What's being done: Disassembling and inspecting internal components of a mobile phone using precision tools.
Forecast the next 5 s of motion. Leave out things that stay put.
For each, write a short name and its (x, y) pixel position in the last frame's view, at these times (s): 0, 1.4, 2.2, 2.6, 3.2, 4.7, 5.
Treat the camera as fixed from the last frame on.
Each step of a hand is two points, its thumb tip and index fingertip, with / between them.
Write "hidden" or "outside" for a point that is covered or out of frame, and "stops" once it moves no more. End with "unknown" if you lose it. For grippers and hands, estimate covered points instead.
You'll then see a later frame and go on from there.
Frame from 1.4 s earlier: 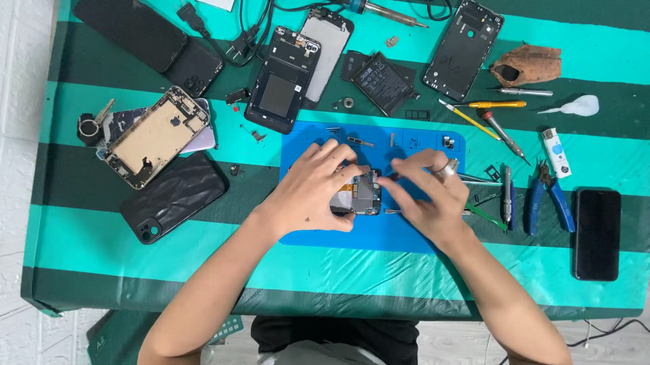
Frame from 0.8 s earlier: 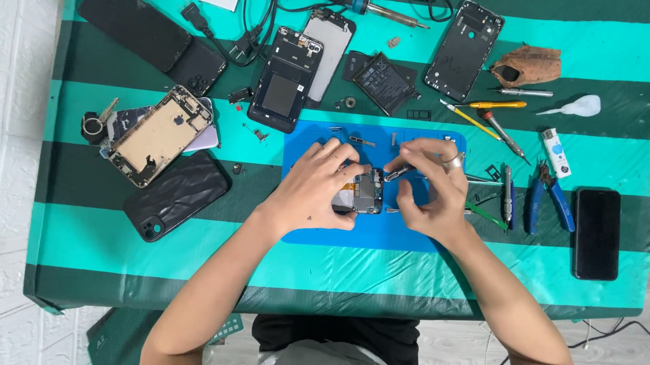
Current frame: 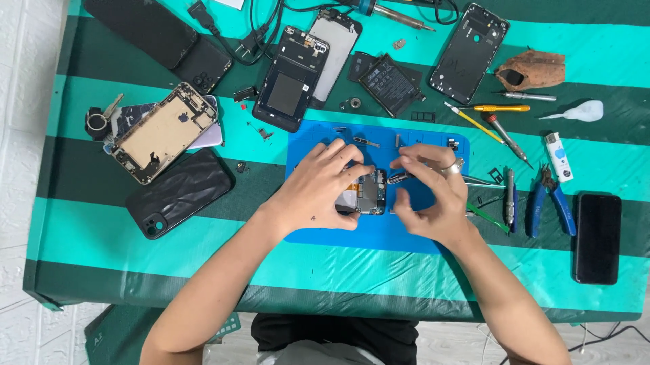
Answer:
black precision screwdriver: (400, 176) (403, 175) (416, 163) (412, 165) (419, 163) (410, 193) (411, 205)
left hand: (354, 217)/(362, 175) (353, 216)/(363, 175) (354, 217)/(365, 174) (365, 215)/(373, 176) (380, 197)/(377, 189) (369, 222)/(367, 174) (368, 217)/(367, 176)
right hand: (399, 184)/(399, 160) (397, 179)/(399, 156) (410, 169)/(433, 132) (404, 171)/(424, 131) (410, 167)/(442, 129) (399, 179)/(388, 169) (394, 187)/(385, 185)

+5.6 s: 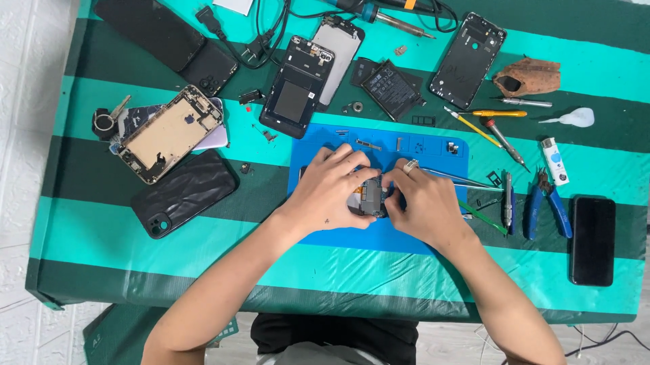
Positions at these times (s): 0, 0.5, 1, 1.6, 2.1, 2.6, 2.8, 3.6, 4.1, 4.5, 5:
opened phone with circuit board and orange flex cable: (355, 196) (355, 196) (361, 187) (380, 199) (380, 190) (383, 195) (385, 196) (387, 192) (384, 190) stops
left hand: (372, 218)/(373, 179) (370, 218)/(372, 173) (377, 203)/(385, 157) (368, 200)/(379, 146) (373, 186)/(381, 158) (382, 196)/(389, 171) (384, 199)/(392, 174) (386, 199)/(390, 178) (378, 190)/(386, 166) (379, 192)/(388, 169) (376, 185)/(382, 156)
right hand: (398, 189)/(387, 188) (400, 191)/(390, 189) (402, 203)/(394, 159) (421, 186)/(413, 160) (409, 179)/(407, 173) (404, 184)/(402, 189) (404, 184)/(404, 191) (403, 195)/(399, 195) (408, 192)/(397, 192) (407, 195)/(399, 200) (407, 189)/(400, 184)

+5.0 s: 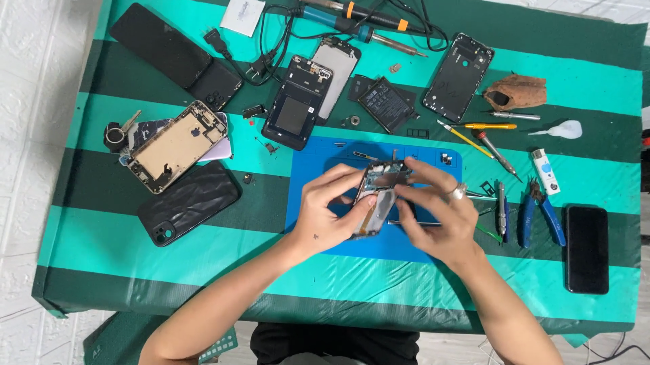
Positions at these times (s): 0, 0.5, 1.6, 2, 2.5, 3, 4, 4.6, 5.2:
opened phone with circuit board and orange flex cable: (377, 198) (371, 208) (365, 212) (354, 201) (347, 181) (358, 193) (363, 200) (365, 196) (368, 195)
metal tweezers with blue grip: (471, 195) (471, 195) (471, 195) (471, 195) (447, 189) (439, 186) (407, 222) (425, 219) (427, 217)
left hand: (372, 194)/(377, 166) (372, 194)/(378, 169) (370, 191)/(370, 167) (355, 182)/(359, 161) (358, 174)/(360, 145) (384, 227)/(361, 148) (387, 230)/(369, 166) (379, 217)/(362, 161) (377, 219)/(363, 168)
right hand: (402, 198)/(395, 193) (396, 199)/(405, 171) (406, 196)/(421, 158) (428, 177)/(425, 165) (433, 188)/(433, 184) (433, 182)/(425, 170) (389, 218)/(394, 206) (396, 208)/(393, 200) (399, 205)/(394, 200)

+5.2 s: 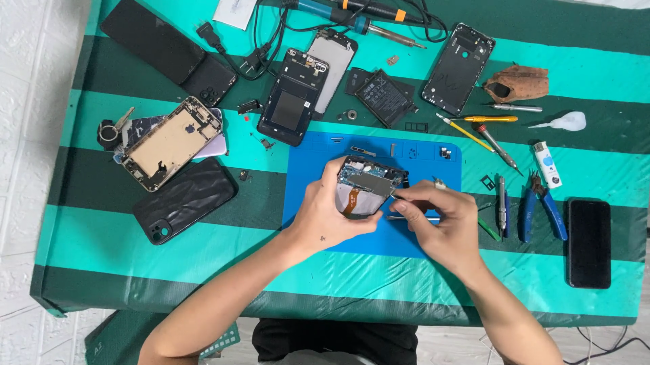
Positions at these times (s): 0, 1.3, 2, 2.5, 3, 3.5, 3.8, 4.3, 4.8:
opened phone with circuit board and orange flex cable: (366, 191) (374, 202) (383, 211) (358, 192) (352, 182) (351, 178) (358, 190) (364, 195) (365, 195)
metal tweezers with blue grip: (421, 213) (433, 210) (432, 211) (433, 200) (440, 200) (433, 181) (413, 186) (412, 206) (412, 206)
left hand: (375, 215)/(360, 162) (382, 209)/(377, 189) (374, 209)/(389, 200) (373, 199)/(362, 166) (365, 186)/(352, 153) (368, 182)/(350, 141) (374, 189)/(367, 160) (375, 198)/(369, 179) (375, 199)/(370, 180)
right hand: (396, 201)/(392, 195) (394, 193)/(401, 195) (395, 197)/(402, 204) (401, 193)/(413, 185) (406, 197)/(423, 177) (407, 183)/(417, 162) (404, 183)/(395, 163) (396, 198)/(384, 193) (396, 197)/(387, 199)

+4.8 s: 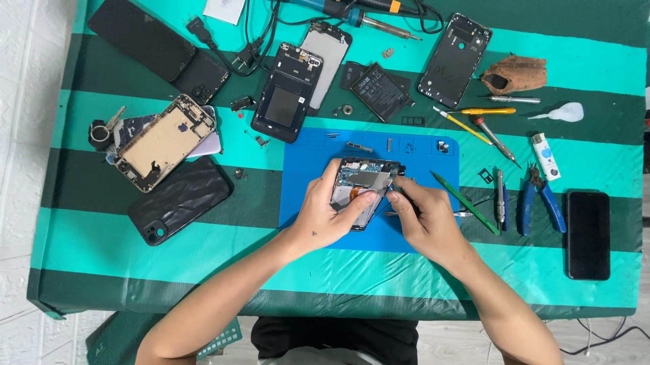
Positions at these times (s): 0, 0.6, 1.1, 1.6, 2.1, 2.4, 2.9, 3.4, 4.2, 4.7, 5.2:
opened phone with circuit board and orange flex cable: (362, 192) (371, 192) (373, 189) (373, 190) (370, 193) (367, 200) (367, 198) (368, 205) (370, 205) (359, 187) (374, 195)
metal tweezers with blue grip: (409, 202) (414, 211) (411, 207) (411, 206) (412, 209) (412, 210) (412, 208) (416, 212) (418, 209) (422, 195) (401, 213)
right hand: (393, 192)/(384, 195) (393, 198)/(405, 228) (388, 189)/(401, 219) (383, 187)/(392, 214) (389, 197)/(401, 224) (391, 201)/(408, 230) (390, 199)/(410, 230) (391, 201)/(414, 231) (393, 197)/(418, 230) (412, 199)/(404, 174) (399, 203)/(391, 211)

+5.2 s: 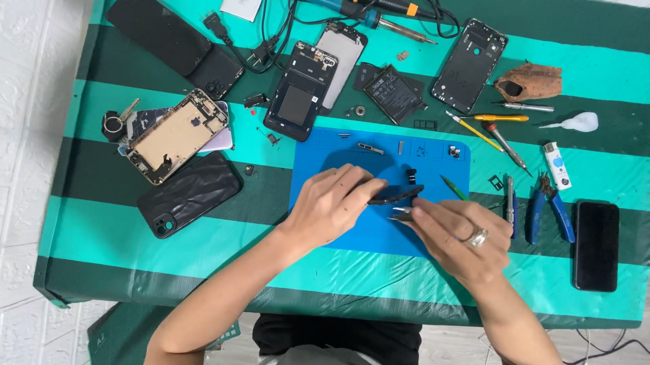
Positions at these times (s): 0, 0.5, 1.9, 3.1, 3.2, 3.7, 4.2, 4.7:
opened phone with circuit board and orange flex cable: (386, 197) (388, 199) (374, 214) (372, 203) (374, 198) (379, 190) (388, 199) (396, 205)
metal tweezers with blue grip: (413, 216) (409, 216) (410, 215) (419, 197) (422, 198) (434, 202) (425, 209) (422, 214)
left hand: (375, 190)/(383, 184) (372, 185)/(393, 184) (362, 225)/(378, 202) (358, 213)/(380, 180) (362, 210)/(380, 179) (375, 198)/(379, 182) (382, 202)/(386, 196) (380, 199)/(392, 199)
right hand: (411, 206)/(404, 214) (410, 208)/(401, 213) (407, 201)/(407, 211) (421, 184)/(422, 195) (423, 183)/(420, 194) (416, 199)/(423, 192) (425, 199)/(420, 204) (424, 199)/(415, 209)

